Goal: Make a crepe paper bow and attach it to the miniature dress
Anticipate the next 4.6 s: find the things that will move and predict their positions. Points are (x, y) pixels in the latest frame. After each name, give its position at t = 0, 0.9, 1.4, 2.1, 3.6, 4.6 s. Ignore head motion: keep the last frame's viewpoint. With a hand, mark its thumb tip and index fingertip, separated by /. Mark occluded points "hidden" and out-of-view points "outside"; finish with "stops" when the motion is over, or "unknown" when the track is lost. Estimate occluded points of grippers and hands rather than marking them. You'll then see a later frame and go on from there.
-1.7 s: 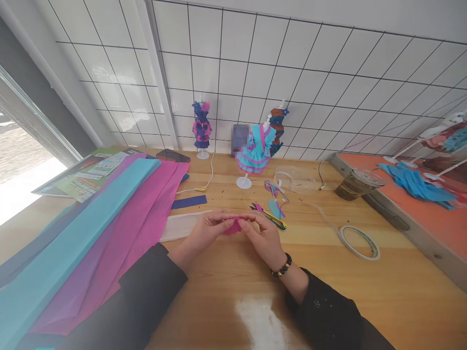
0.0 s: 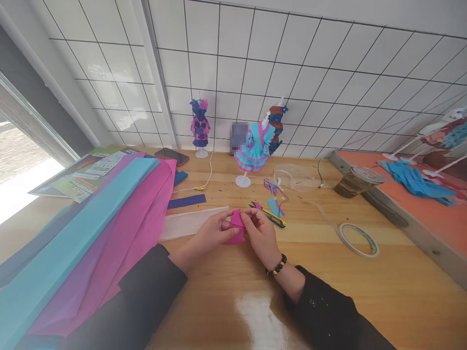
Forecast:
left hand: (242, 230)/(244, 214) (236, 220)/(234, 204) (233, 219)/(228, 199) (235, 222)/(238, 216) (233, 221)/(236, 221) (235, 224)/(234, 209)
right hand: (244, 215)/(242, 214) (240, 219)/(240, 210) (238, 223)/(235, 214) (239, 221)/(234, 214) (239, 222)/(233, 221) (237, 221)/(235, 222)

